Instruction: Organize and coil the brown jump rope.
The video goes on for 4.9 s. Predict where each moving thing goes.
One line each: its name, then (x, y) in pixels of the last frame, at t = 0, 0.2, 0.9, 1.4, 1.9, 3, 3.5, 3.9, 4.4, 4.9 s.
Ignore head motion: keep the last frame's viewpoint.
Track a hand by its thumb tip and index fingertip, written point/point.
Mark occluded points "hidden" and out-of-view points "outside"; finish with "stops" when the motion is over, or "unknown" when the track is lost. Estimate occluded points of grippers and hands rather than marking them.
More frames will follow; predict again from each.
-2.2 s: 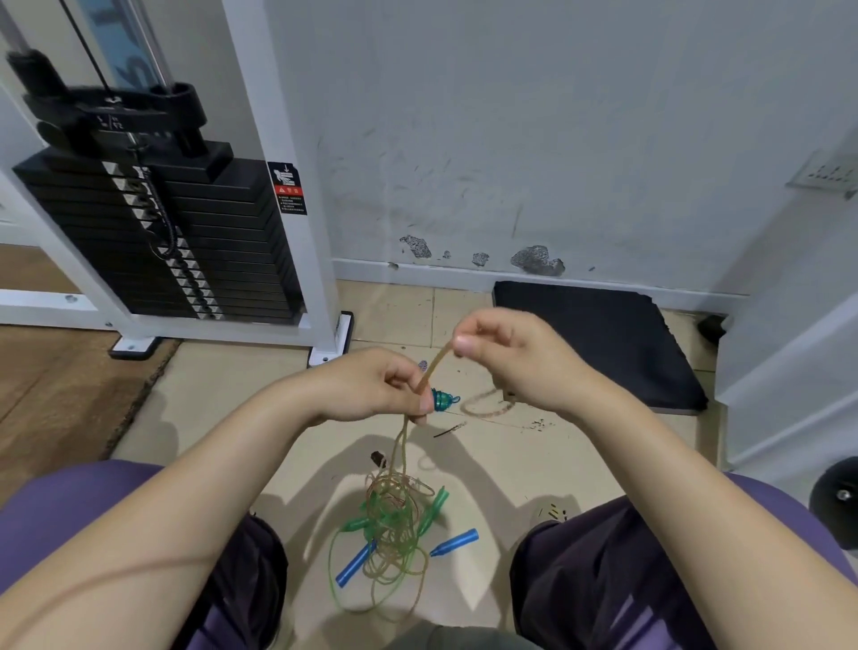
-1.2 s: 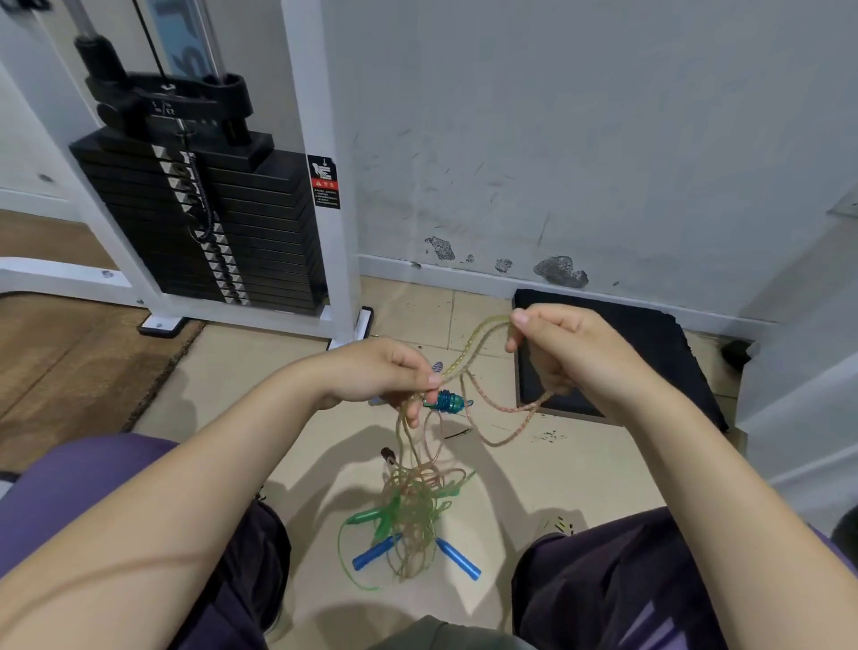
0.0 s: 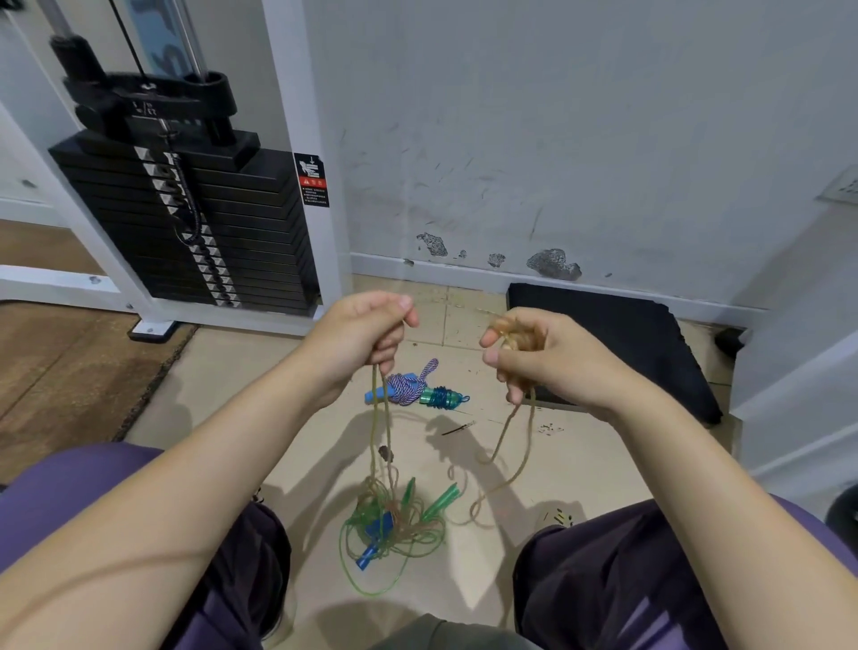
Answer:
brown jump rope with blue handles: (389, 436) (403, 436) (409, 440) (419, 419) (426, 407) (438, 438) (416, 393) (423, 357) (409, 371) (412, 382)
tangled green and red jump ropes: (398, 523) (392, 507) (394, 524) (386, 518) (373, 515) (390, 533) (374, 530) (390, 534) stops
left hand: (408, 302)/(414, 329) (437, 349)/(436, 375) (447, 376)/(447, 392) (428, 398)/(419, 418) (427, 417)/(411, 434) (458, 359)/(440, 390) (431, 370)/(428, 392) (444, 369)/(428, 376) (437, 330)/(455, 338) (445, 339)/(461, 343)
right hand: (480, 360)/(485, 348) (461, 385)/(467, 358) (453, 372)/(464, 384) (477, 327)/(476, 370) (485, 311)/(486, 336) (448, 394)/(451, 380) (494, 309)/(495, 333) (489, 314)/(491, 332) (435, 388)/(427, 377) (454, 351)/(453, 356)

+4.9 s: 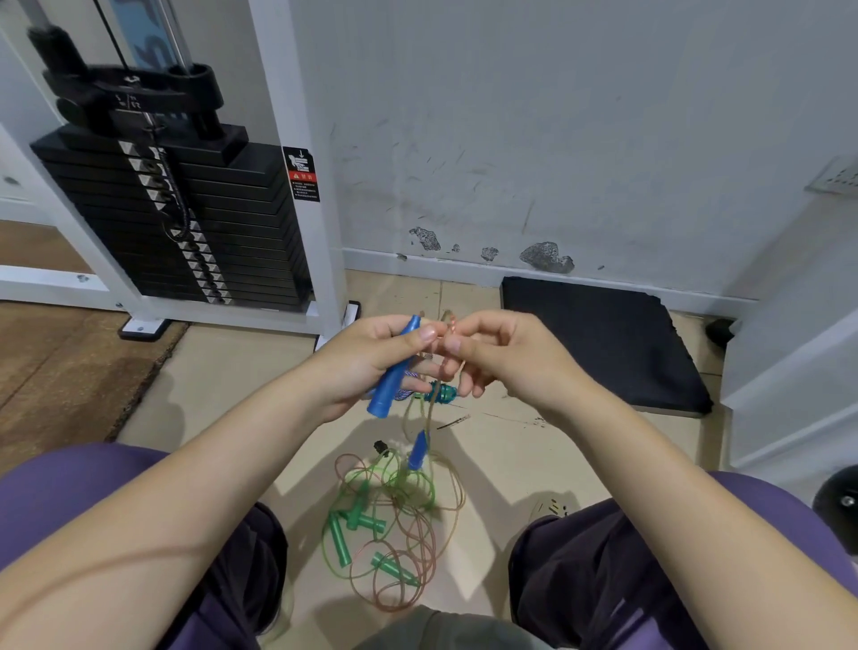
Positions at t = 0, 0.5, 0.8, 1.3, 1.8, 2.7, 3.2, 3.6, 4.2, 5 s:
brown jump rope with blue handles: (405, 375) (383, 399) (389, 403) (410, 407) (427, 369) (384, 275) (375, 274) (421, 350) (455, 394) (428, 276)
left hand: (437, 332)/(453, 335) (441, 363)/(439, 378) (442, 362)/(439, 386) (444, 396)/(459, 390) (426, 400)/(426, 398) (389, 282)/(389, 308) (376, 278)/(381, 303) (429, 366)/(406, 383) (455, 388)/(442, 405) (408, 288)/(417, 314)
right hand: (447, 344)/(446, 349) (459, 339)/(470, 328) (444, 370)/(451, 361) (453, 338)/(449, 339) (459, 341)/(462, 354) (492, 316)/(500, 316) (495, 291)/(492, 296) (447, 358)/(451, 374) (433, 357)/(451, 357) (474, 304)/(479, 313)

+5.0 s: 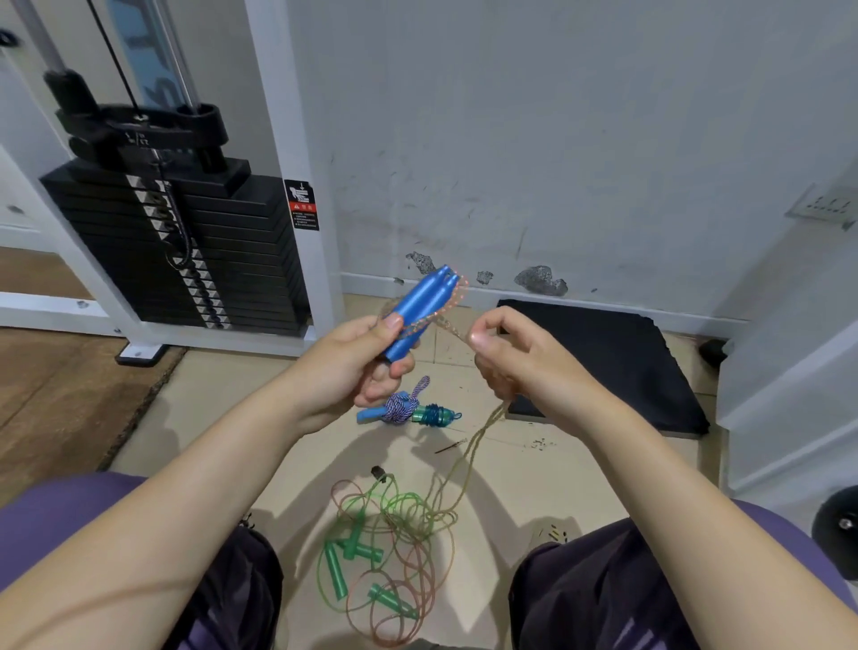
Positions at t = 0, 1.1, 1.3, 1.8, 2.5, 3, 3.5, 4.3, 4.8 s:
brown jump rope with blue handles: (424, 306) (419, 323) (420, 324) (419, 360) (452, 416) (438, 424) (454, 423) (453, 385) (453, 379)
left hand: (405, 318)/(413, 342) (402, 327)/(400, 327) (398, 325)/(401, 324) (420, 361)/(423, 358) (454, 409)/(455, 426) (455, 423)/(428, 454) (449, 430)/(433, 440) (448, 397)/(451, 431) (459, 404)/(457, 431)
right hand: (468, 333)/(474, 341) (423, 395)/(433, 401) (418, 384)/(440, 402) (435, 371)/(451, 382) (435, 368)/(460, 383) (419, 373)/(440, 394) (433, 382)/(443, 393) (434, 366)/(443, 377) (439, 355)/(418, 366)

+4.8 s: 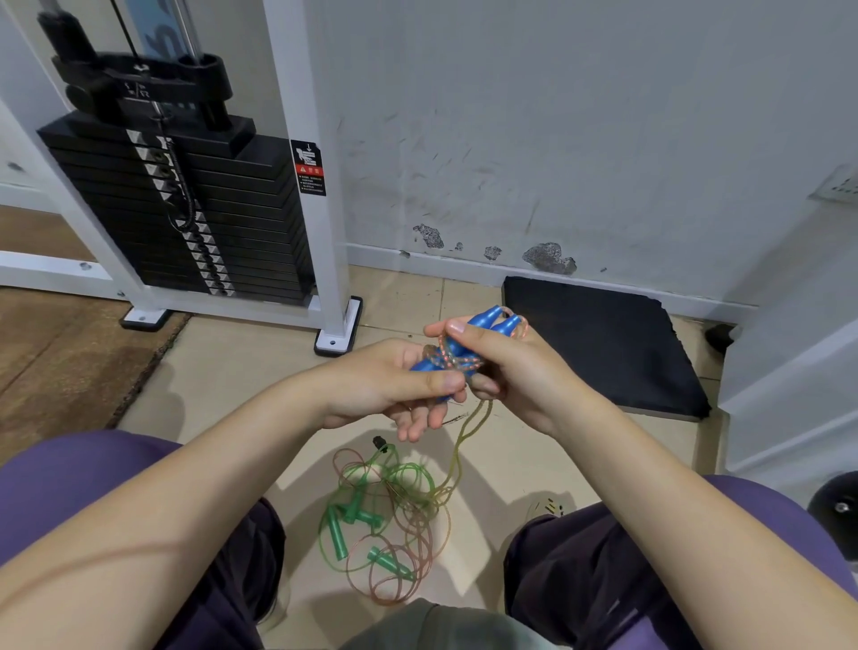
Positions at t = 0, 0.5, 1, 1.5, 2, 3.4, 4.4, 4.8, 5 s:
brown jump rope with blue handles: (463, 348) (461, 337) (454, 321) (453, 326) (445, 336) (442, 309) (434, 317) (431, 359) (447, 372)
left hand: (469, 374)/(465, 400) (458, 365)/(453, 390) (453, 349)/(448, 368) (436, 309)/(450, 321) (427, 318)/(442, 328) (436, 311)/(442, 309) (431, 335)/(432, 337) (436, 373)/(440, 373) (447, 390)/(451, 389)
right hand: (449, 324)/(427, 334) (451, 329)/(429, 330) (451, 324)/(440, 322) (454, 309)/(449, 337) (460, 308)/(449, 372) (440, 322)/(448, 357) (437, 341)/(451, 377) (442, 354)/(458, 366) (446, 340)/(476, 350)

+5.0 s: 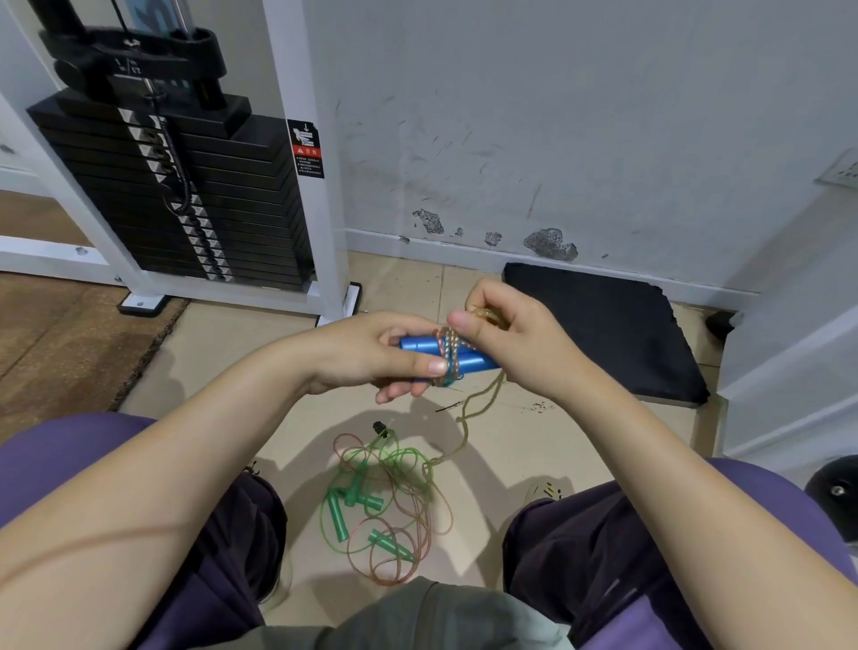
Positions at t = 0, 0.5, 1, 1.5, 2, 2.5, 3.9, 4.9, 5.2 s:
brown jump rope with blue handles: (448, 355) (441, 364) (448, 372) (454, 408) (462, 409) (449, 361) (410, 290) (453, 396) (454, 390)
left hand: (448, 372)/(451, 372) (446, 381)/(430, 388) (467, 381)/(434, 408) (450, 417)/(422, 429) (461, 423)/(444, 433) (448, 377)/(423, 381) (415, 289)/(397, 324) (459, 397)/(427, 430) (478, 395)/(413, 426)
right hand: (447, 322)/(477, 333) (432, 333)/(449, 339) (437, 321)/(451, 347) (447, 369)/(500, 358) (454, 359)/(451, 354) (447, 327)/(446, 344) (438, 332)/(447, 349) (423, 338)/(466, 343) (428, 333)/(463, 348)

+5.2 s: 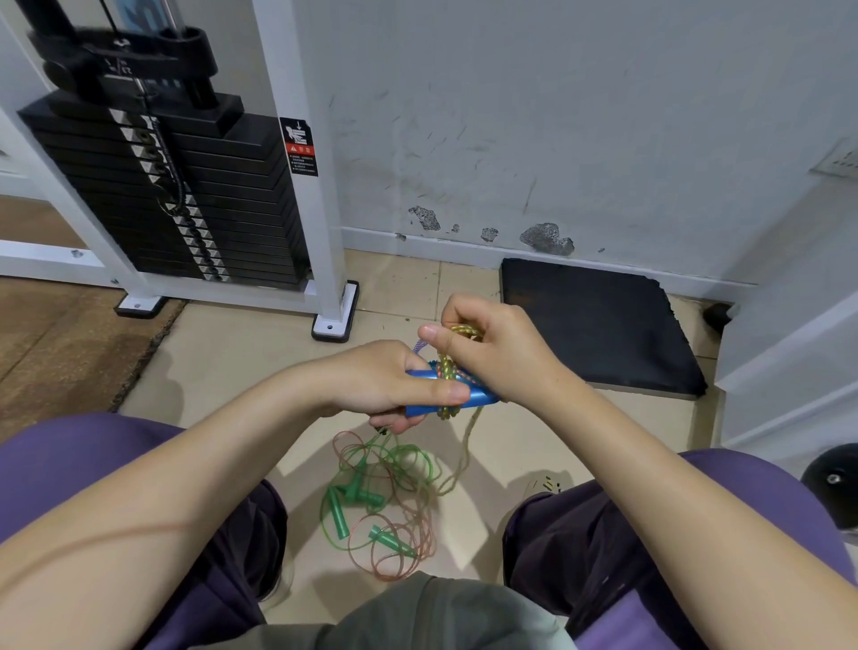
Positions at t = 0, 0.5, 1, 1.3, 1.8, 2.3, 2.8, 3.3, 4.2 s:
brown jump rope with blue handles: (449, 385) (444, 372) (409, 295) (396, 304) (445, 362) (434, 329) (422, 282) (379, 282) (431, 351)
left hand: (473, 388)/(408, 421) (463, 387)/(418, 401) (421, 275)/(396, 332) (420, 296)/(388, 343) (460, 385)/(413, 394) (457, 341)/(411, 369) (418, 261)/(408, 321) (398, 273)/(373, 320) (441, 379)/(397, 375)
right hand: (422, 329)/(457, 343) (424, 327)/(452, 352) (420, 342)/(422, 338) (437, 332)/(453, 346) (438, 321)/(449, 336) (447, 297)/(449, 320) (438, 316)/(429, 303) (427, 342)/(439, 359) (436, 327)/(446, 325)

